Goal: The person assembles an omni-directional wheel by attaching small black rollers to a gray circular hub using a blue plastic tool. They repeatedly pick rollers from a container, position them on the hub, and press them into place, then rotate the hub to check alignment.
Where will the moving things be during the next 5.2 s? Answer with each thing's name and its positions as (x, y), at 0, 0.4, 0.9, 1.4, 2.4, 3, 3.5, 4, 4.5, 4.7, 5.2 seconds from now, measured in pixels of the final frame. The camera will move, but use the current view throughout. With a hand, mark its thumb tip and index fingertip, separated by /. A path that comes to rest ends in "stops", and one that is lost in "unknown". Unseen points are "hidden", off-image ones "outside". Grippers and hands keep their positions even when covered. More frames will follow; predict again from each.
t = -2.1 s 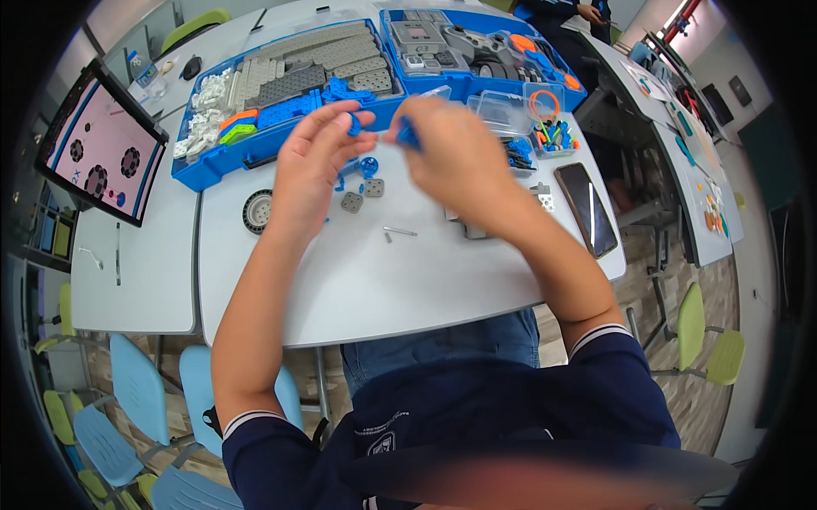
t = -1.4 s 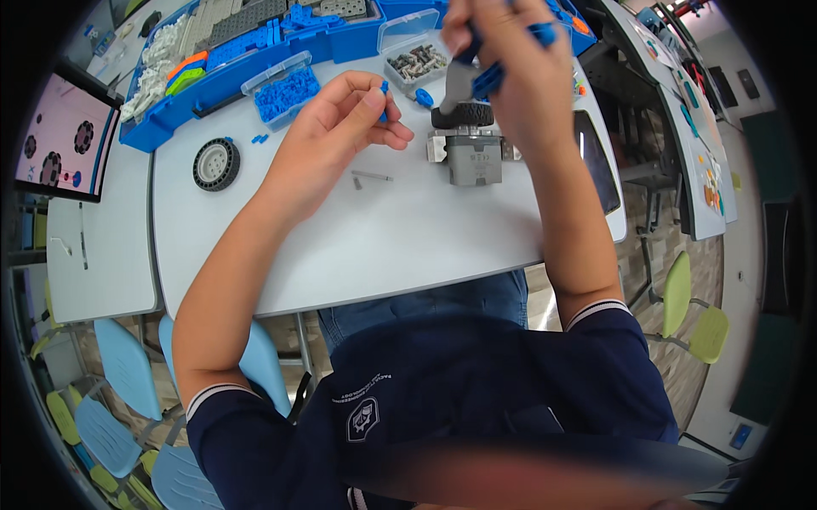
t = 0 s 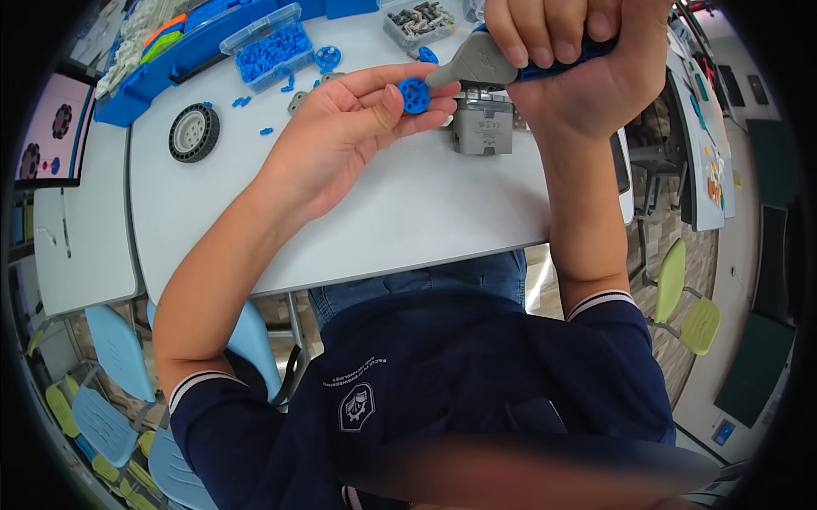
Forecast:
small blue round hub: (412, 96) (413, 101) (406, 110) (407, 105) hidden hidden (353, 63) (369, 71) (378, 84) (381, 87) (397, 86)
blue and gray plastic pliers: (523, 60) (512, 69) (490, 83) (487, 83) (395, 65) (417, 57) (434, 48) (479, 21) (481, 19) (480, 20) (497, 34)
left hand: (405, 84)/(437, 69) (403, 90)/(430, 72) (411, 102)/(423, 78) (406, 97)/(418, 73) outside (285, 6)/outside (346, 49)/(346, 47) (367, 53)/(370, 59) (382, 63)/(386, 73) (386, 66)/(389, 78) (400, 87)/(403, 61)
right hand: outside/(601, 33) outside/(585, 42) outside/(513, 26) outside/(511, 30) (337, 95)/(321, 82) (347, 68)/(339, 56) (392, 47)/(383, 37) outside outside outside outside/(557, 9)

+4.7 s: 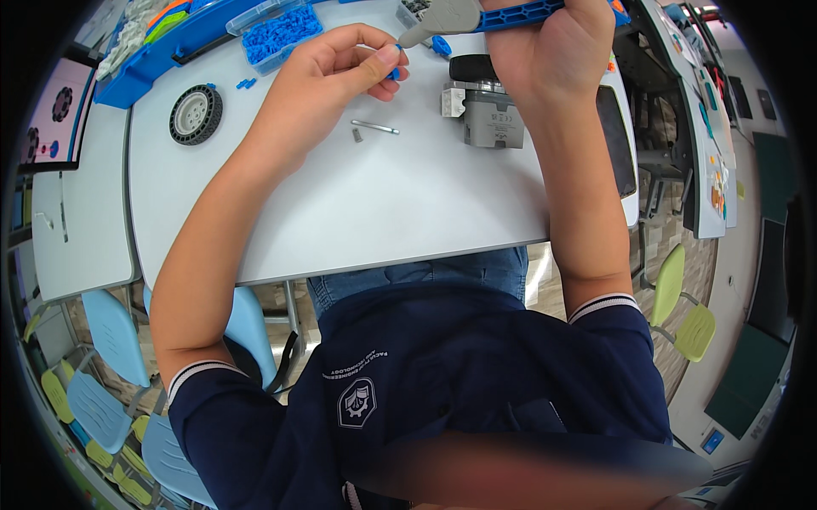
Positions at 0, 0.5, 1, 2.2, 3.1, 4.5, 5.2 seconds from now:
small blue round hub: (393, 74) (409, 73) (410, 72) (405, 79) hidden (365, 21) (390, 45)
blue and gray plastic pliers: (502, 11) (517, 28) (523, 32) (500, 50) (363, 123) (441, 13) (509, 0)
left hand: (399, 53)/(401, 65) (413, 75)/(416, 48) (406, 72)/(419, 48) (397, 71)/(414, 54) outside (350, 10)/(360, 5) (367, 20)/(383, 27)
right hand: outside outside/(581, 7) unknown

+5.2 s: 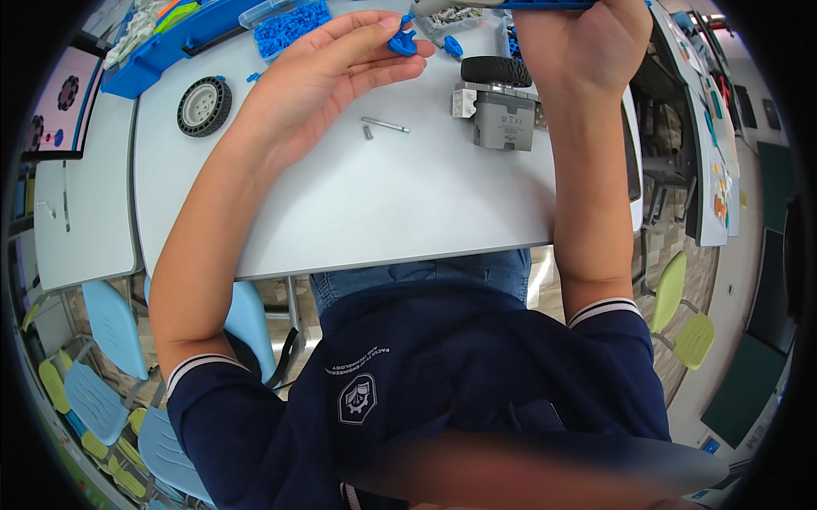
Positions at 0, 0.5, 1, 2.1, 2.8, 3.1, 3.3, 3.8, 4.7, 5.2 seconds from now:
small blue round hub: (402, 43) (409, 47) (405, 54) (443, 182) (424, 251) (453, 159) (429, 61) (411, 42) (424, 71) (426, 79)
blue and gray plastic pliers: (523, 4) (533, 15) (520, 22) outside (379, 15) (436, 3) (500, 9) (464, 26) (541, 27) (536, 32)
left hand: (381, 18)/(396, 25) (404, 31)/(416, 28) (398, 50)/(412, 38) (436, 173)/(464, 168) (422, 261)/(444, 250) (458, 152)/(471, 151) (421, 42)/(450, 45) (376, 24)/(400, 22) (427, 47)/(434, 61) (431, 55)/(436, 64)

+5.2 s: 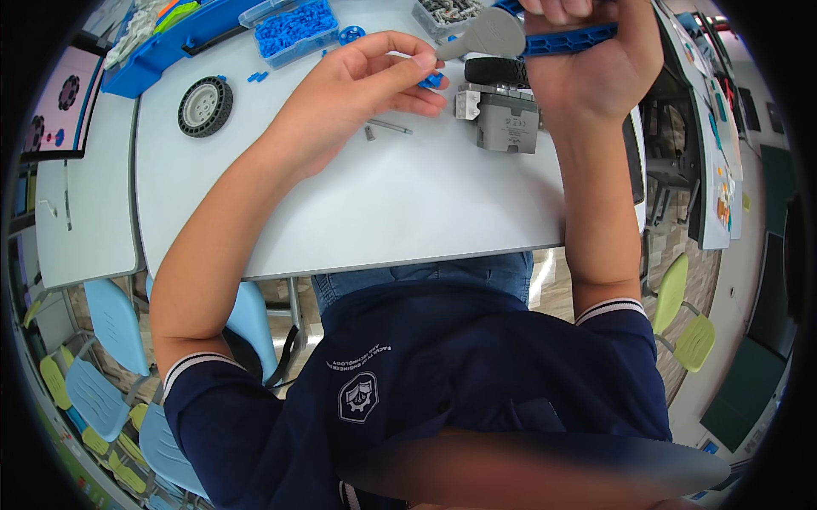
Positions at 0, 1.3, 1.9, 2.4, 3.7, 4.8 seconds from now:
small blue round hub: (430, 79) (423, 84) (422, 84) (408, 51) (406, 62) (422, 68)
blue and gray plastic pliers: (543, 34) (532, 75) (537, 62) (540, 53) outside outside
left hand: (435, 56)/(440, 64) (423, 82)/(431, 65) (419, 78)/(431, 64) (400, 48)/(412, 31) (400, 52)/(416, 45) (416, 57)/(434, 51)
right hand: outside (668, 1)/(597, 60) outside/(599, 46) (702, 35)/outside outside outside

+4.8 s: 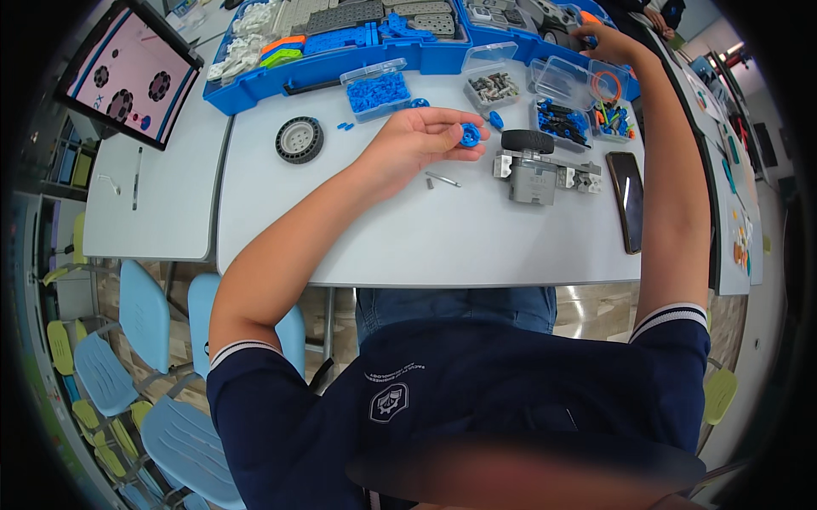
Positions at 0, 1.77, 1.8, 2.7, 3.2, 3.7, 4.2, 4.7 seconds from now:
blue and gray plastic pliers: (590, 41) hidden hidden (597, 63) (598, 66) (598, 66) (612, 67) (617, 67)
gray omni wheel with black rollers: (562, 34) hidden hidden (570, 60) (571, 64) (571, 66) (581, 60) (587, 61)
left hand: (465, 127)/(478, 122) (452, 125)/(469, 121) (452, 125)/(470, 121) (124, 104)/(120, 60) (152, 143)/(143, 107) (161, 139)/(156, 99) (151, 150)/(157, 109) (133, 149)/(153, 100)
right hand: (582, 55)/(567, 33) (588, 21)/(579, 8) (586, 22)/(576, 7) (585, 52)/(566, 30) (584, 57)/(566, 35) (585, 58)/(567, 36) (592, 55)/(578, 31) (602, 61)/(588, 40)

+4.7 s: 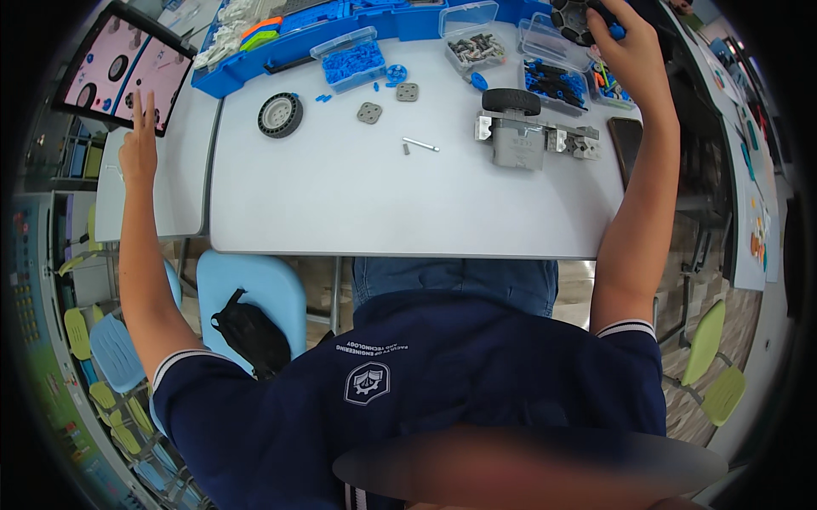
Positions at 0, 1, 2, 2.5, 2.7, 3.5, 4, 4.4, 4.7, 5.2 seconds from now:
small blue round hub: hidden hidden (467, 85) (440, 78) (428, 75) (378, 67) (385, 91) (398, 93) stops
blue and gray plastic pliers: (610, 23) (605, 27) (563, 45) (517, 43) (525, 35) (594, 65) (588, 65) (606, 71) (602, 81) (605, 78)
gray omni wheel with black rollers: (577, 18) (576, 25) (501, 44) (474, 70) (467, 63) (395, 15) (398, 54) (422, 58) stops
left hand: (136, 138)/(151, 91) (115, 111)/(127, 72) (472, 96)/(471, 61) (456, 82)/(478, 90) (448, 61)/(465, 80) (373, 13)/(400, 55) (372, 21)/(414, 69) (402, 36)/(431, 77) (414, 46)/(424, 76) (413, 53)/(426, 73)
right hand: (593, 17)/outside (587, 16)/outside (521, 33)/outside (474, 46)/(449, 6) (487, 34)/outside (574, 77)/(576, 79) (568, 75)/(555, 71) (601, 87)/(584, 87) (598, 101)/(583, 102) (603, 94)/(581, 93)

